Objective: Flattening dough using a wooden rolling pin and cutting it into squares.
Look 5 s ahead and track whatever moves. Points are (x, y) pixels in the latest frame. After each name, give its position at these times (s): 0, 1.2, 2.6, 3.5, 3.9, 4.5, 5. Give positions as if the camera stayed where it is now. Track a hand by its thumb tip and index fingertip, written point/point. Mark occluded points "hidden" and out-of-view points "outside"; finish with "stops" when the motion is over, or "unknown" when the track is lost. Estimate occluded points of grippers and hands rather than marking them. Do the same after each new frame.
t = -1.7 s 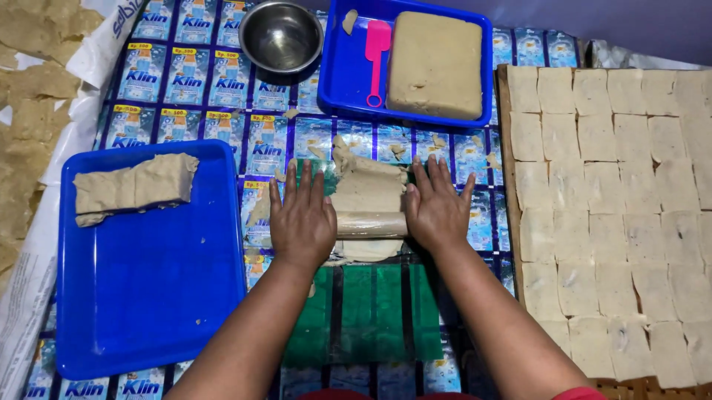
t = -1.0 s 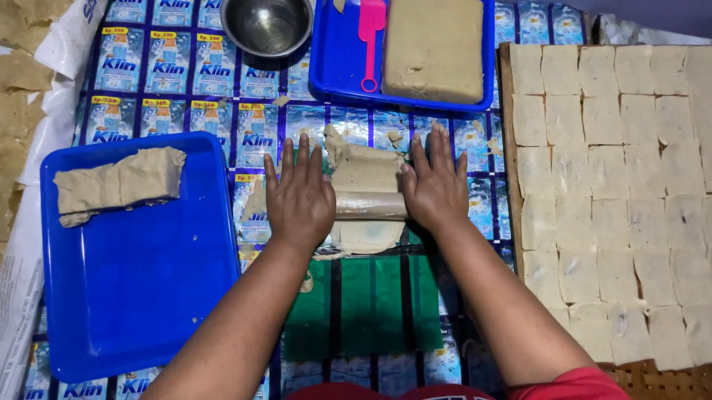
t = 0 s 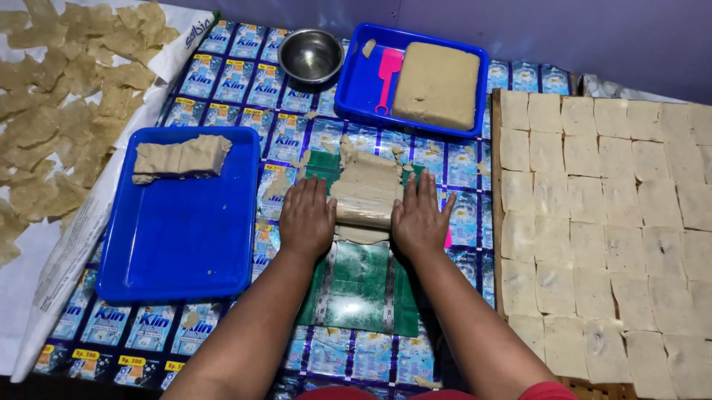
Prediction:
wooden rolling pin: (364, 213) (365, 198) (305, 180) stops
pink plastic spatula: (447, 231) (447, 231) (402, 289) (401, 226) (450, 227) (421, 227) (380, 233)
left hand: (335, 201)/(323, 182) (341, 184)/(336, 159) (305, 229)/(289, 207) stops
right hand: (397, 202)/(412, 177) (394, 193)/(405, 166) (397, 267)/(407, 263) (403, 208)/(416, 201) (440, 229)/(442, 228) (420, 226)/(408, 227) (373, 231)/(374, 228)

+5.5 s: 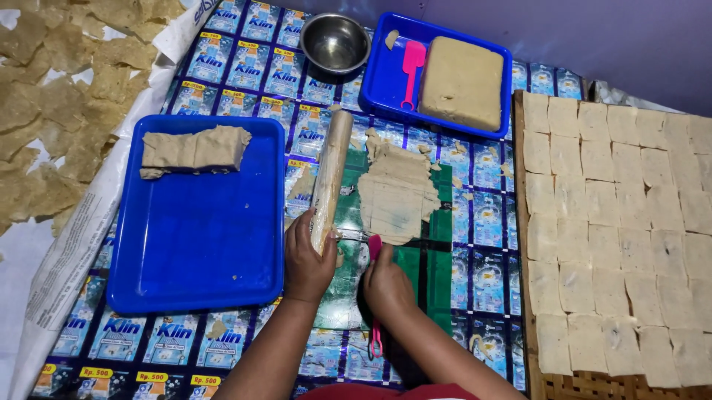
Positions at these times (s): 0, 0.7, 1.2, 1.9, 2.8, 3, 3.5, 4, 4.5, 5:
pink plastic spatula: (375, 289) (370, 282) (374, 261) (436, 205) (471, 207) (456, 227) (473, 220) (468, 214) (444, 206) (423, 204)
right hand: (373, 267)/(383, 257) (370, 261)/(382, 259) (375, 236)/(387, 226) (428, 209)/(431, 190) (463, 208)/(461, 205) (449, 228)/(447, 226) (460, 221)/(463, 222) (454, 216)/(455, 215) (431, 208)/(433, 207) (409, 206)/(414, 203)

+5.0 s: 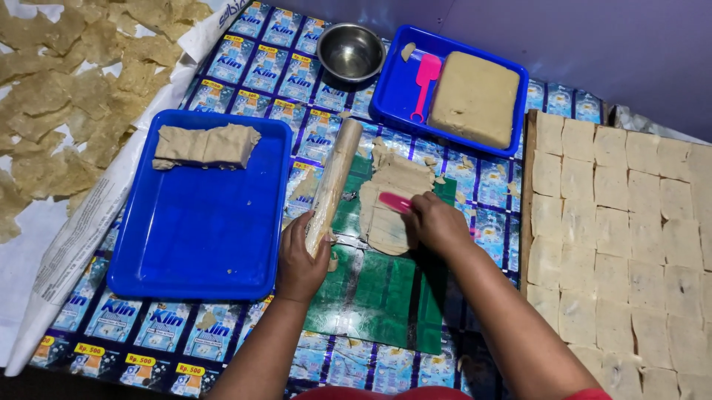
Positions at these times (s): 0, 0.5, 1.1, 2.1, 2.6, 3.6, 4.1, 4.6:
pink plastic spatula: (424, 214) (434, 267) (435, 272) (410, 304) (434, 272) (429, 273) (428, 278) (410, 275)
cut dough square: hidden (396, 233) (396, 233) (396, 233) (396, 233) (402, 237) (404, 241) (398, 248)
left hand: (326, 237)/(313, 214) (331, 243)/(323, 220) (329, 242)/(322, 219) (330, 246)/(321, 220) (363, 248)/(370, 227) (375, 222)/(384, 226) (384, 225)/(394, 229) (393, 228)/(397, 231)
right hand: (410, 215)/(415, 212) (430, 268)/(432, 269) (423, 273)/(419, 271) (406, 299)/(404, 299) (430, 261)/(426, 271) (427, 274)/(430, 274) (428, 275)/(422, 279) (410, 284)/(419, 277)

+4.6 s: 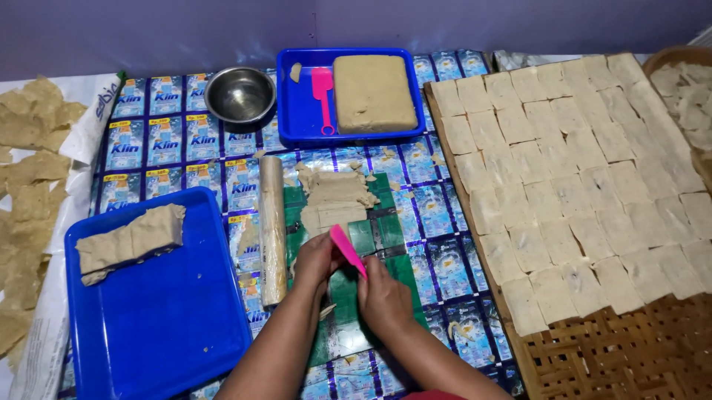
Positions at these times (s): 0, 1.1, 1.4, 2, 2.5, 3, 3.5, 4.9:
pink plastic spatula: (363, 269) (377, 263) stops
cut dough square: (337, 251) (484, 322) (532, 345) (546, 340) (537, 316) stops
left hand: (332, 233)/(338, 234) (475, 301)/(481, 298) (518, 320)/(526, 316) (545, 318)/(548, 308) (557, 301)/(549, 282) (501, 279)/(494, 249) (504, 275)/(494, 248) (298, 288)/(294, 270)
right hand: (364, 277)/(369, 267) (533, 319)/(495, 311) (581, 358)/(545, 341) (594, 364)/(578, 352) (539, 382)/(599, 366) outside/(571, 371) (560, 383)/(570, 338) (390, 280)/(378, 257)

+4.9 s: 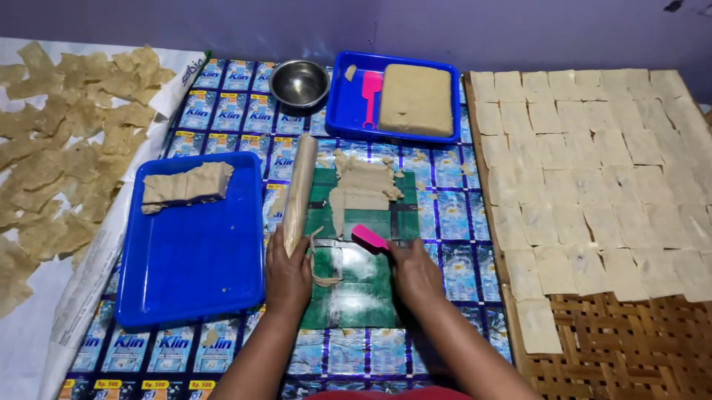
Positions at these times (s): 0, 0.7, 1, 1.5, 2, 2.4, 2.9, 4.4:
wooden rolling pin: (297, 200) (293, 193) (293, 193) (293, 193) (293, 193) (293, 193) (302, 198) (365, 189)
pink plastic spatula: (389, 246) (358, 241) (366, 205) (410, 210) (385, 211) (445, 240) (438, 235) (438, 235)
thin dough trimmings: (324, 279) (324, 279) (324, 279) (315, 275) (367, 187) hidden hidden hidden
left hand: (309, 257)/(309, 240) (296, 281)/(302, 240) (327, 284)/(317, 236) (308, 275)/(314, 271) (368, 191)/(366, 184) (342, 207)/(361, 173) (300, 244)/(280, 210) (334, 161)/(327, 138)
right hand: (396, 267)/(388, 244) (358, 244)/(354, 239) (372, 212)/(367, 204) (414, 219)/(412, 204) (385, 242)/(387, 212) (449, 270)/(449, 241) (385, 206)/(383, 188) (396, 166)/(403, 144)

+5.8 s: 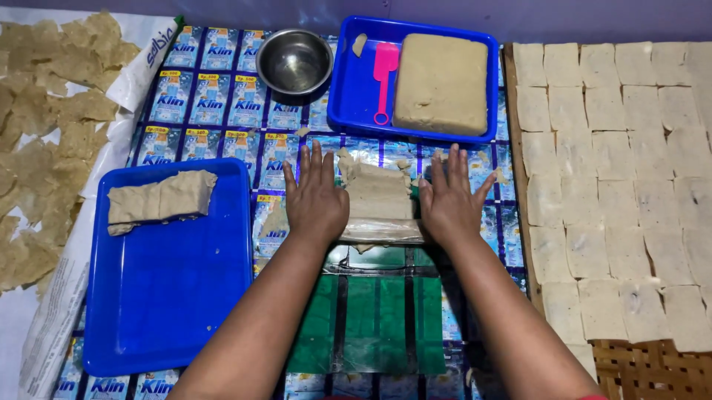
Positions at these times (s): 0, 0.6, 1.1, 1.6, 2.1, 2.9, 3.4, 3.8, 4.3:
wooden rolling pin: (382, 231) (373, 249) (371, 254) (376, 175) (372, 189) (373, 232) (363, 252) (364, 262) (366, 243)
left hand: (337, 187)/(329, 154) (332, 225)/(329, 193) (337, 234)/(329, 206) (354, 193)/(336, 160) (338, 169)/(329, 175) (336, 183)/(326, 170) (324, 224)/(319, 199) (329, 245)/(322, 218) (331, 216)/(322, 191)
right hand: (423, 181)/(437, 158) (409, 224)/(411, 197) (402, 237)/(408, 207) (402, 185)/(423, 167) (407, 173)/(416, 182) (412, 182)/(424, 166) (394, 223)/(400, 194) (399, 243)/(405, 211) (396, 214)/(405, 185)

